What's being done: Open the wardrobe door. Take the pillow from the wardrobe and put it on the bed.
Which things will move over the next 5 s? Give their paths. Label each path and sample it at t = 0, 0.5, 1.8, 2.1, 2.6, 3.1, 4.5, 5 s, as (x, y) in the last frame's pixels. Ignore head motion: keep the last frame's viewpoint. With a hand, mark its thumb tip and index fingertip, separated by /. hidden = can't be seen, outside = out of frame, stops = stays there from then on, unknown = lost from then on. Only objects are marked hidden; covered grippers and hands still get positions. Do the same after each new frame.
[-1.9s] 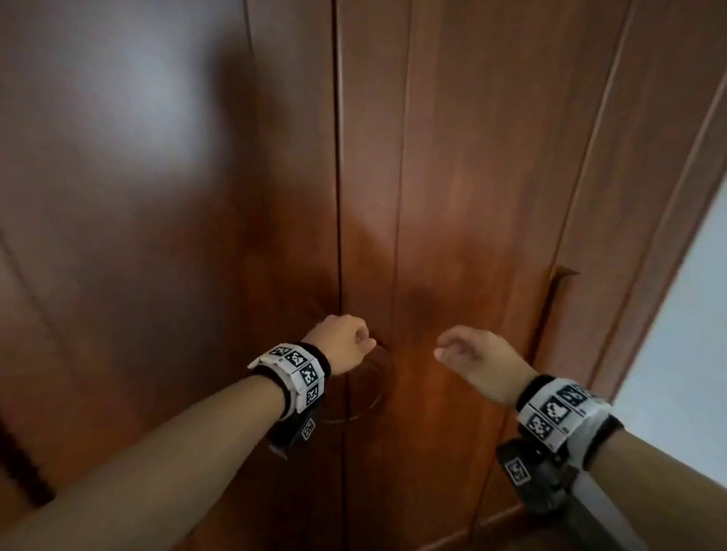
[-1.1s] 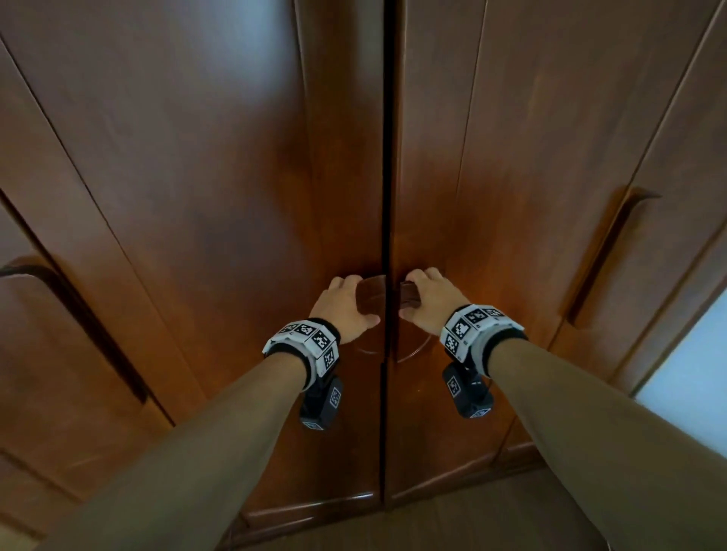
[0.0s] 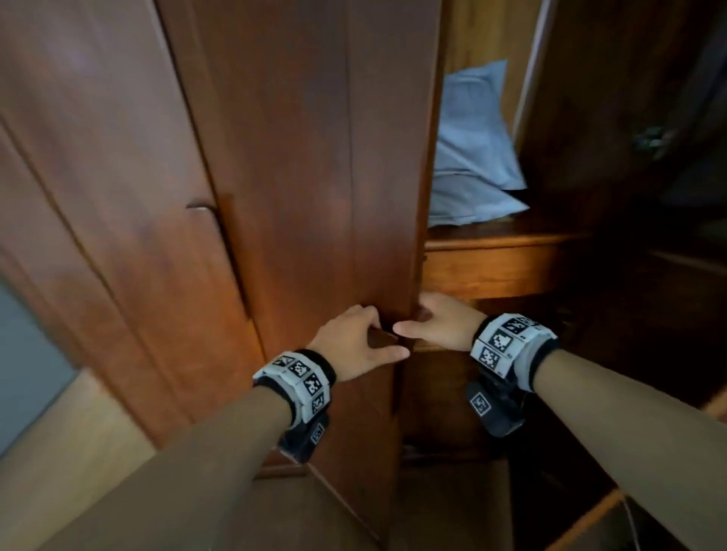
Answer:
brown wooden wardrobe door: (324, 239) (219, 323) hidden hidden hidden hidden hidden hidden
light grey pillow: (471, 131) (471, 131) (471, 131) (422, 126) (427, 131) (428, 131) (562, 346) (683, 529)
left hand: (406, 350)/(376, 338) (275, 416)/(243, 396) (387, 181)/(373, 179) (389, 169)/(373, 138) (389, 176)/(366, 146) (385, 165)/(379, 162) (491, 296)/(500, 297) (583, 419)/(599, 423)
right hand: (394, 329)/(392, 310) (243, 409)/(264, 398) (436, 186)/(446, 171) (446, 159)/(465, 136) (444, 154)/(462, 126) (460, 144)/(462, 149) (641, 387)/(651, 386) outside

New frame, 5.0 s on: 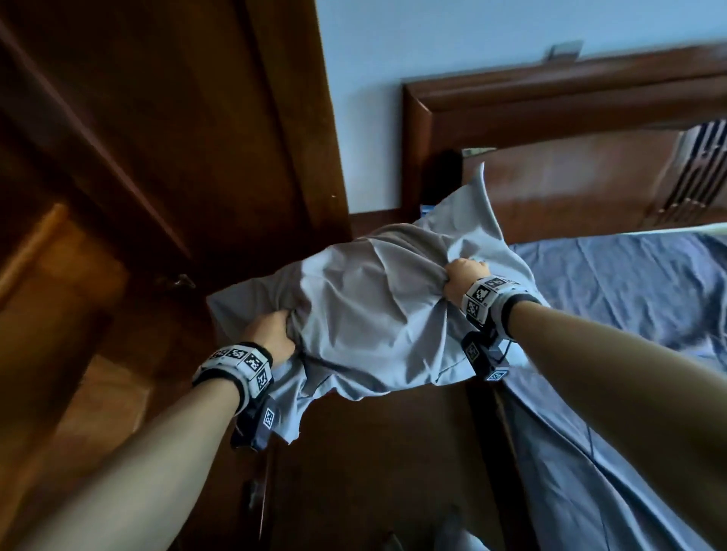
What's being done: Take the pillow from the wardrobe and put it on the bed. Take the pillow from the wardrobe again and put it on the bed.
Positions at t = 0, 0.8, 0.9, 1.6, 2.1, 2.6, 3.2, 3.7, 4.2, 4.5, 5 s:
light grey pillow: (375, 309) (582, 265) (602, 263) outside outside outside outside outside stops
left hand: (292, 344)/(297, 330) (532, 245)/(531, 241) (551, 241)/(550, 239) (633, 278)/(639, 257) (611, 290)/(618, 258) (610, 289)/(619, 258) (605, 290)/(617, 260) (600, 281)/(601, 272) (563, 235)/(555, 238) (516, 243)/(509, 248) (382, 338)/(376, 346)
right hand: (442, 284)/(450, 277) (653, 257)/(665, 268) (674, 254)/(683, 266) (692, 297)/outside (669, 305)/(721, 316) (704, 251)/outside (697, 268)/(711, 274) (646, 286)/(662, 292) (628, 230)/(631, 238) (578, 218)/(578, 225) (405, 262)/(417, 266)

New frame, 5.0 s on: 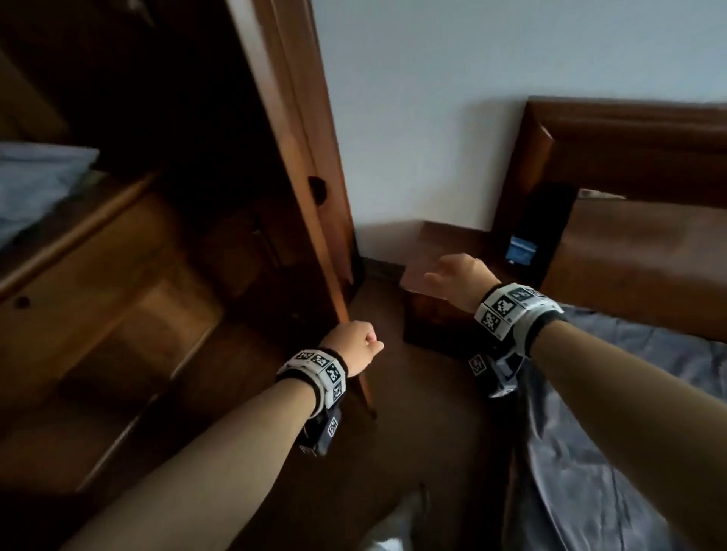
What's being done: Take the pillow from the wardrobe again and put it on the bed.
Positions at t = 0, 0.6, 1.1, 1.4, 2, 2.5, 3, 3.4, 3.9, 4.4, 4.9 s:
light grey pillow: (32, 182) (32, 182) (32, 182) outside outside outside (185, 380) (367, 427) (593, 425) (720, 407) outside
left hand: (383, 343)/(376, 348) (64, 305)/(55, 304) outside outside outside outside (116, 410)/(114, 409) (289, 430)/(291, 426) (530, 401)/(526, 399) (683, 365)/(678, 364) (675, 367)/(669, 362)
right hand: (426, 279)/(437, 287) (158, 281)/(178, 288) outside outside outside outside/(8, 234) (244, 349)/(263, 342) (403, 412)/(408, 412) (690, 436)/(677, 443) outside outside

